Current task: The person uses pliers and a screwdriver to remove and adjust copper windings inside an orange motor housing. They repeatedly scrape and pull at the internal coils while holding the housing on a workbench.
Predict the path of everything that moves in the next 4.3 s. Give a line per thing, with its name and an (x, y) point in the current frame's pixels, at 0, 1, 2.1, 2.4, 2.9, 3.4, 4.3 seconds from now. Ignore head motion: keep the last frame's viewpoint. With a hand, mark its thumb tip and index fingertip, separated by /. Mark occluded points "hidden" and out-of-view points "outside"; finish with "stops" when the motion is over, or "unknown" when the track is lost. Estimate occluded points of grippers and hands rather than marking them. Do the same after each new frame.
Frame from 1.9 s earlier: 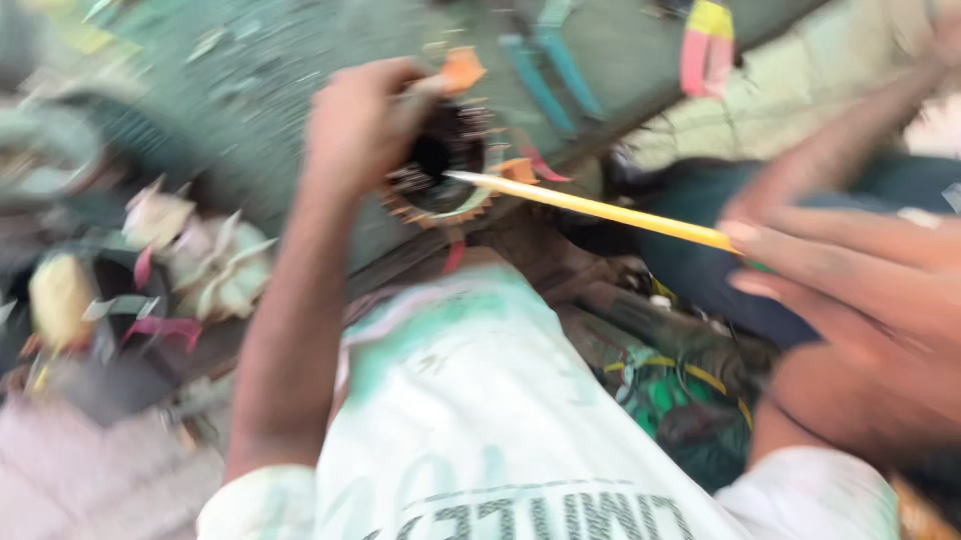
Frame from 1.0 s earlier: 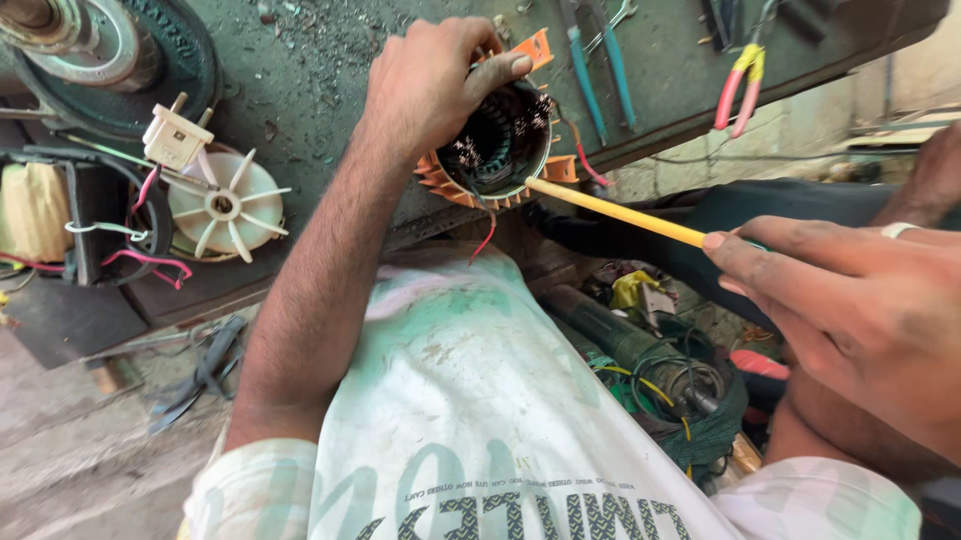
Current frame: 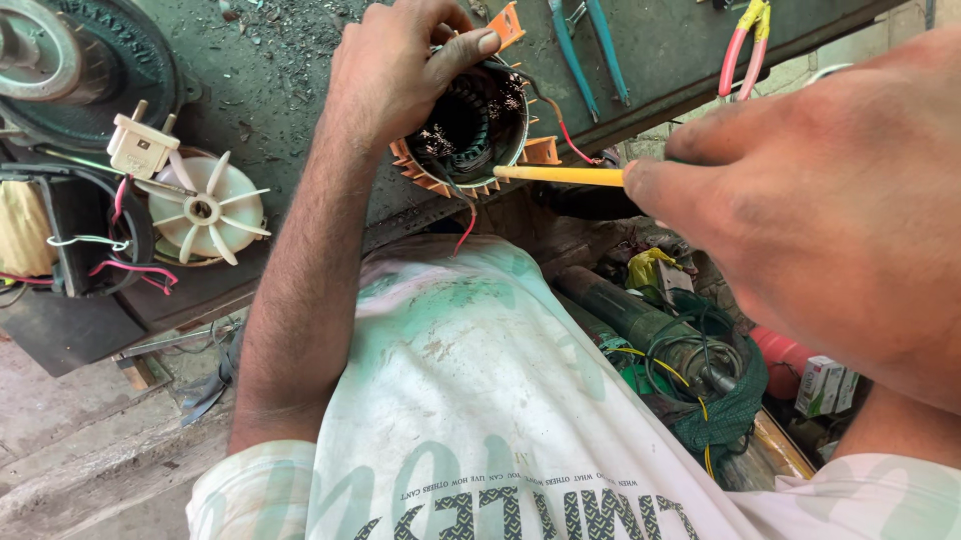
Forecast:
orange finned motor housing: (467, 121) (468, 127) (466, 124) (455, 118) (461, 117) (462, 117) (432, 148)
long yellow screwdriver with green handle: (601, 177) (607, 250) (839, 207) (615, 111) (716, 285) (589, 295) (624, 205)
left hand: (492, 41)/(467, 34) (499, 47)/(475, 48) (481, 42)/(465, 34) (448, 42)/(451, 38) (486, 36)/(465, 31) (487, 32)/(465, 30) (445, 23)/(442, 7)
right hand: (746, 218)/(672, 173) (694, 327)/(667, 294) (610, 255)/(624, 253) (530, 51)/(517, 17) (636, 330)/(677, 311) (567, 371)/(588, 367) (476, 165)/(496, 115)

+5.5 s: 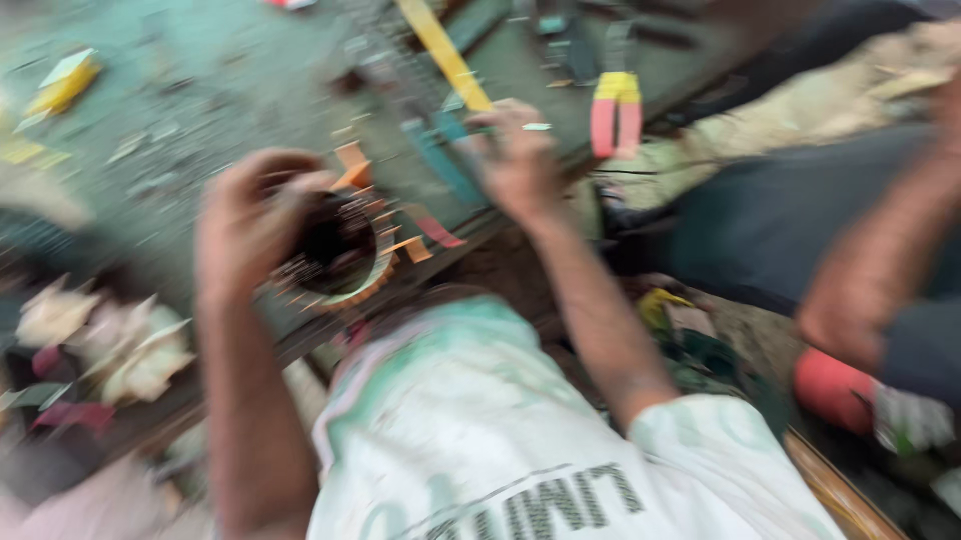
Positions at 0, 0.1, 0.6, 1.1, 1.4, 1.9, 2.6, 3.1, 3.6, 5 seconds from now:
long yellow screwdriver with green handle: (458, 75) (452, 63) (522, 151) stops
teal-handled pliers: (420, 132) (420, 132) (416, 105) (445, 310) (381, 342) (355, 310) (305, 311) (287, 313) (327, 315) (380, 354)
left hand: (315, 185)/(311, 168) (270, 169)/(276, 151) (268, 225)/(244, 203) (420, 335)/(299, 253) (491, 341)/(528, 340) (464, 293)/(499, 307) (398, 265)/(441, 265) (457, 305)/(482, 294) (465, 302)/(504, 311) (299, 254)/(295, 201)
right hand: (469, 140)/(480, 121) (445, 151)/(461, 114) (451, 110)/(448, 66) (538, 300)/(548, 258) (484, 331)/(486, 289) (450, 229)/(453, 222) (425, 253)/(423, 238) (369, 284)/(346, 259) (408, 313)/(384, 268) (469, 444)/(449, 403)

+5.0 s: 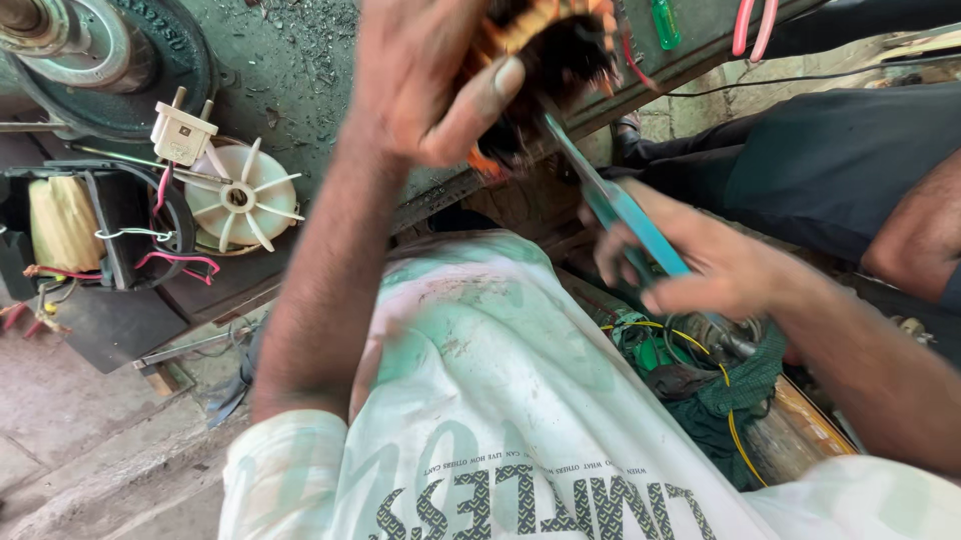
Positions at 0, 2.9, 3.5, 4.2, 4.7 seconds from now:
orange finned motor housing: (526, 63) (510, 141) (510, 141) (507, 112) (523, 121)
teal-handled pliers: (613, 202) (613, 247) (345, 239) (483, 125) (479, 142)
left hand: (499, 86)/(494, 22) (529, 239)/(503, 146) (425, 215)/(391, 237) (504, 134)/(456, 125) (509, 158)/(470, 143)
right hand: (647, 311)/(605, 276) (652, 308)/(646, 306) (488, 211)/(495, 142) (467, 142)/(479, 139) (477, 188)/(494, 146)

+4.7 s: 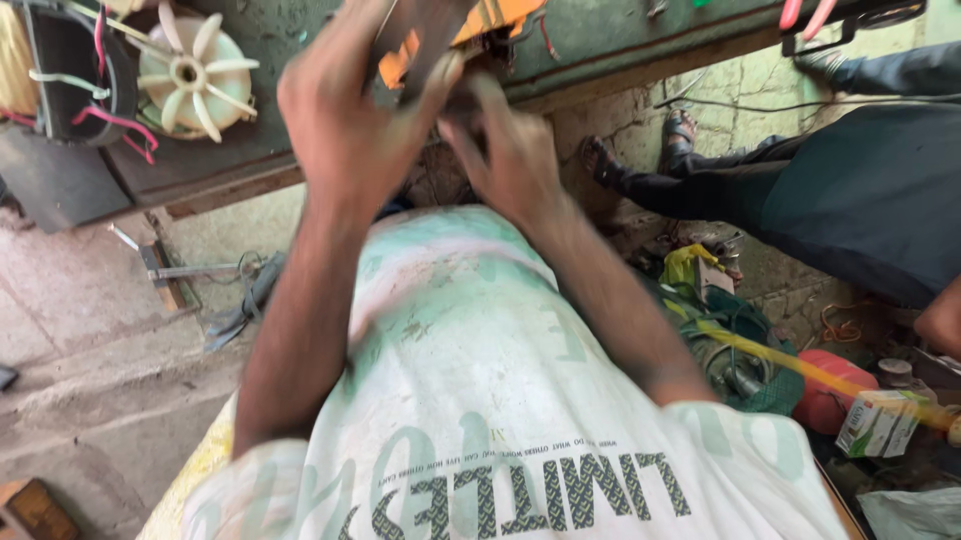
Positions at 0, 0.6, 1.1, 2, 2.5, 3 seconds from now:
orange finned motor housing: (473, 27) (429, 51) stops
teal-handled pliers: (420, 45) (550, 155) (525, 113) (519, 128) (510, 142) (492, 137)
left hand: (457, 74)/(409, 43) (528, 191)/(519, 163) (537, 156)/(544, 154) (536, 146)/(543, 144) (510, 184)/(498, 171) outside
right hand: (448, 127)/(471, 81) (598, 218)/(610, 189) (551, 143)/(562, 105) (534, 167)/(549, 128) (514, 197)/(503, 140) (500, 172)/(511, 128)

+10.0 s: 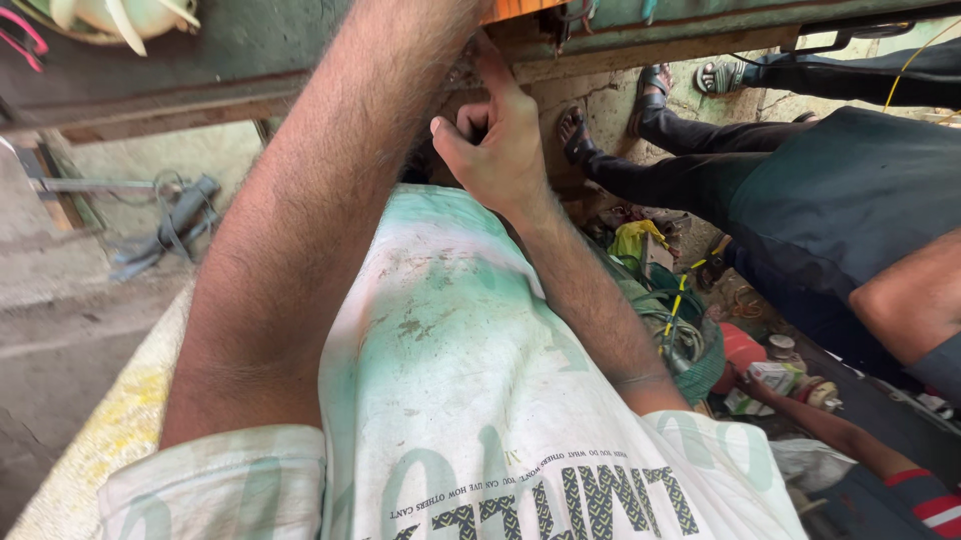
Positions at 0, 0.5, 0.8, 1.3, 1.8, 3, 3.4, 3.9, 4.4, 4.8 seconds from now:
right hand: (445, 124)/(478, 25) (524, 15)/outside outside outside outside outside outside outside outside outside

